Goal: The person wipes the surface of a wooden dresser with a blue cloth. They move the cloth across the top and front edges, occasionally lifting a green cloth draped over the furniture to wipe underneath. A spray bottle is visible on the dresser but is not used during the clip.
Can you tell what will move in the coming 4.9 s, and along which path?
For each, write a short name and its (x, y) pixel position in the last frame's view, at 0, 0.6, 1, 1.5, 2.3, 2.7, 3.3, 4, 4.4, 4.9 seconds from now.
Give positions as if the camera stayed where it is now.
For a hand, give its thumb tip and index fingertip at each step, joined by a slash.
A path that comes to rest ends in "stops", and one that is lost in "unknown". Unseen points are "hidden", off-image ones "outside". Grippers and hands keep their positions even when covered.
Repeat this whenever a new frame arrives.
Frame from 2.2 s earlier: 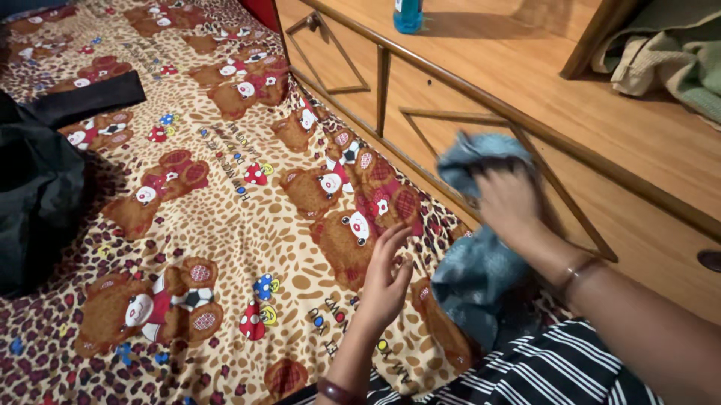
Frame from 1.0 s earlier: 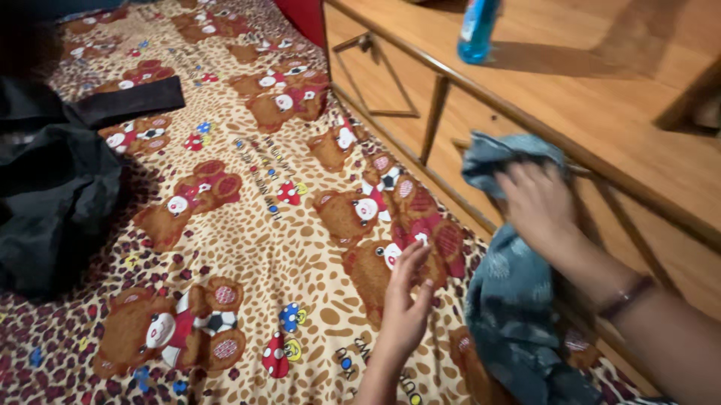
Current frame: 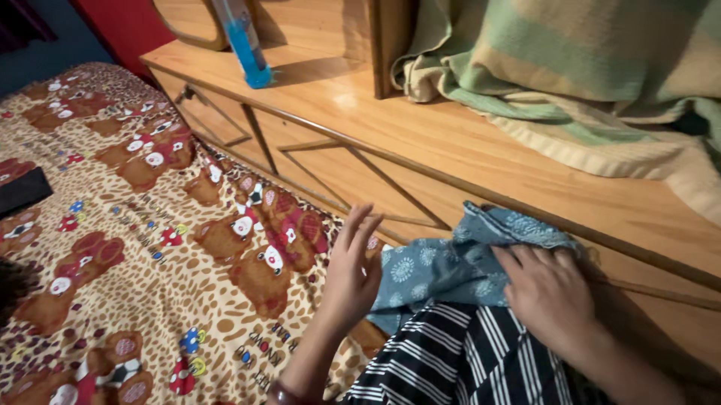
blue patterned cloth: (462, 264) (480, 270) (447, 260) (464, 222) (443, 237) (383, 212) (360, 192) (368, 196) (403, 226) (393, 187)
left hand: (375, 252)/(380, 217) (414, 202)/(431, 156) (414, 202)/(435, 159) (421, 202)/(432, 159) (258, 293)/(235, 255) (286, 296)/(267, 266) (275, 286)/(257, 262) (272, 284)/(249, 261) (272, 285)/(249, 262) (278, 286)/(261, 263)
right hand: (511, 285)/(498, 245) (527, 300)/(513, 257) (483, 265)/(471, 242) (492, 235)/(495, 216) (445, 211)/(456, 180) (362, 169)/(354, 138) (312, 129)/(309, 105) (328, 146)/(324, 100) (414, 182)/(412, 157) (399, 157)/(398, 122)

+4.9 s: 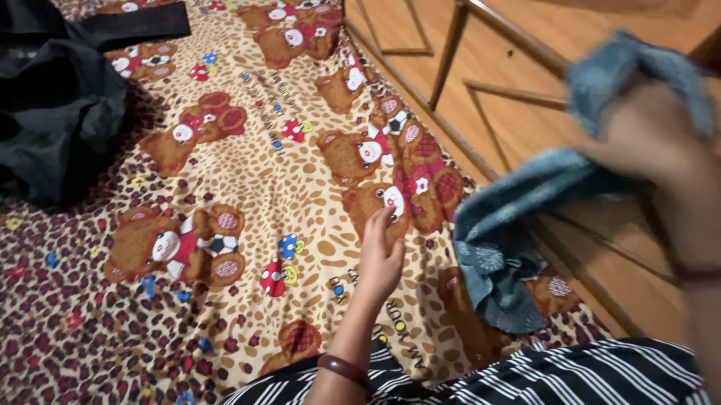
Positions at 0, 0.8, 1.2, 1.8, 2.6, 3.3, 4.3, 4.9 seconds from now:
blue patterned cloth: (558, 180) (562, 197) (543, 182) (575, 196) (557, 203) (613, 237) (661, 267) (665, 270)
left hand: (402, 238)/(392, 206) (396, 241)/(389, 211) (401, 241)/(393, 208) (398, 240)/(391, 208) (392, 247)/(394, 217) (573, 125)/(585, 85) (600, 109)/(601, 83) (600, 110)/(599, 85)
right hand: (590, 148)/(613, 104) (595, 167)/(601, 101) (526, 105)/(553, 47) (562, 136)/(590, 107) (537, 138)/(557, 101) (605, 183)/(611, 140) (685, 235)/(706, 204) (672, 211)/(707, 200)

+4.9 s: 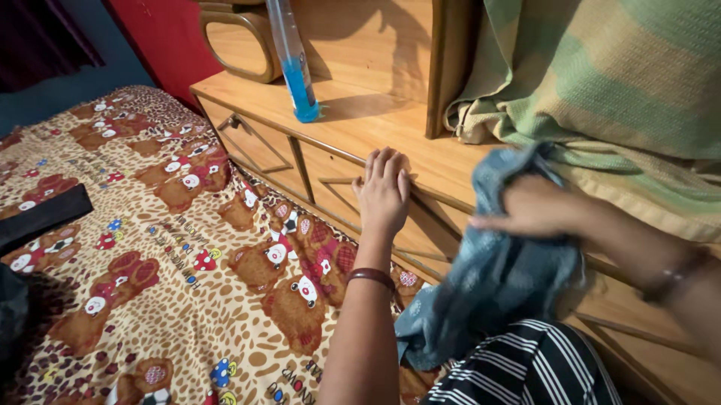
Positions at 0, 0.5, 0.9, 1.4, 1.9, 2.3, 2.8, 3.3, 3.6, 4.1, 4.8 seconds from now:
blue patterned cloth: (496, 264) (481, 249) (465, 249) (384, 214) (377, 217) (391, 227) (376, 209) (389, 223) (420, 241) (422, 244) (408, 256)
left hand: (404, 171)/(399, 155) (406, 170)/(401, 154) (403, 169)/(398, 151) (335, 145)/(329, 128) (329, 163)/(328, 129) (336, 156)/(328, 131) (333, 157)/(330, 134) (340, 167)/(335, 135) (335, 222)/(330, 188) (323, 337)/(314, 303) (332, 322)/(325, 288)
right hand: (472, 224)/(503, 204) (442, 192)/(470, 177) (433, 204)/(419, 168) (341, 151)/(353, 135) (334, 148)/(346, 129) (356, 149)/(381, 148) (338, 124)/(355, 115) (357, 165)/(367, 145) (422, 191)/(446, 177) (419, 200)/(414, 189) (400, 219)/(396, 210)

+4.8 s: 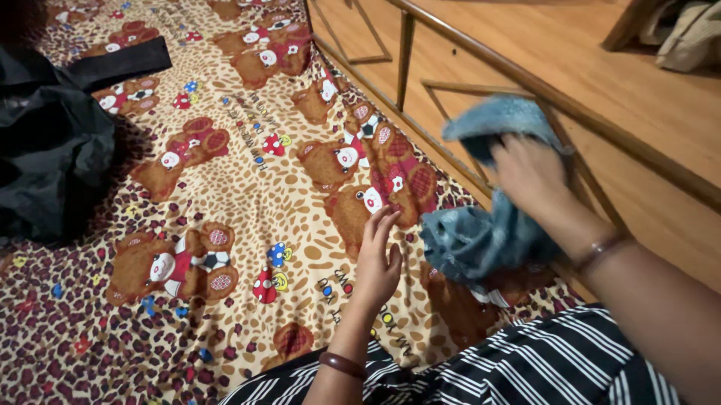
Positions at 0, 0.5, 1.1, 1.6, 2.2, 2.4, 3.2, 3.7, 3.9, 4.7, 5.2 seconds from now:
blue patterned cloth: (493, 202) (484, 199) (467, 194) (464, 206) (473, 182) (516, 222) (523, 247) (531, 268) (498, 225) (493, 244) (486, 244)
left hand: (397, 249)/(398, 212) (399, 241)/(392, 202) (393, 230)/(389, 193) (384, 223)/(371, 187) (381, 231)/(376, 194) (383, 237)/(380, 202) (403, 263)/(413, 230) (404, 265)/(412, 236) (405, 268)/(416, 237) (412, 256)/(419, 225) (410, 245)/(417, 216)
right hand: (499, 159)/(496, 147) (477, 157)/(478, 154) (439, 129)/(443, 129) (436, 150)/(435, 145) (483, 139)/(485, 126) (547, 214)/(556, 199) (573, 245)/(560, 218) (591, 280)/(583, 252) (530, 199)/(527, 174) (524, 231)/(528, 227) (508, 230)/(510, 226)

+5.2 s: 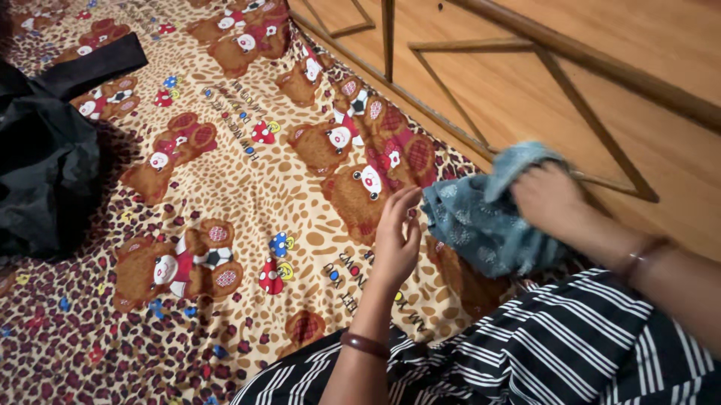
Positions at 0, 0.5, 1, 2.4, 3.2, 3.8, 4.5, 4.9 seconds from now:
blue patterned cloth: (496, 214) (515, 216) (473, 176) (517, 159) (547, 231) (503, 187) (483, 171) (312, 140)
left hand: (415, 220)/(420, 190) (418, 208)/(419, 175) (404, 206)/(403, 173) (391, 201)/(367, 166) (410, 238)/(401, 197) (414, 223)/(395, 179) (326, 91)/(317, 93) (265, 24)/(265, 32)
right hand: (519, 197)/(520, 192) (567, 213)/(553, 200) (454, 118)/(458, 116) (541, 122)/(542, 120) (627, 246)/(605, 209) (554, 145)/(484, 85) outside (407, 71)/(390, 42)

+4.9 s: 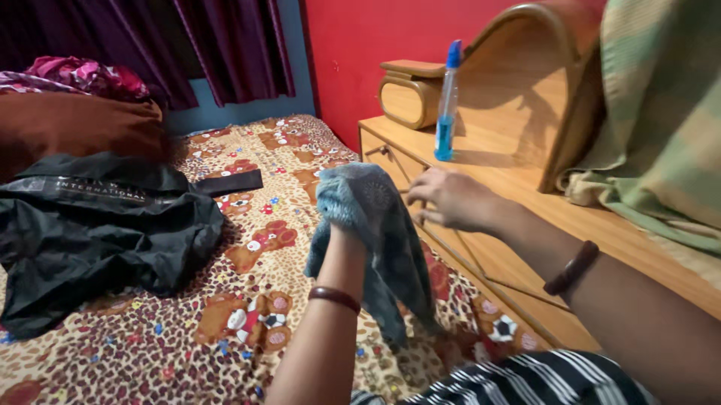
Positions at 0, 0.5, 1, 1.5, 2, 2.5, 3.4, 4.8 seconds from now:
blue patterned cloth: (372, 242) (332, 221) (429, 221) (455, 209) (468, 191) (458, 201) (448, 197) (446, 200)
left hand: (365, 190)/(363, 192) (343, 194)/(341, 196) (465, 199)/(464, 192) (509, 195)/(504, 189) (507, 200)/(508, 190) (488, 206)/(490, 191) (492, 198)/(486, 189) (519, 199)/(519, 198)
right hand: (418, 217)/(413, 207) (438, 160)/(434, 152) (550, 160)/(548, 152) (531, 199)/(527, 199) (512, 198)/(508, 196) (506, 174)/(501, 166) (508, 177)/(508, 160) (525, 170)/(522, 159)

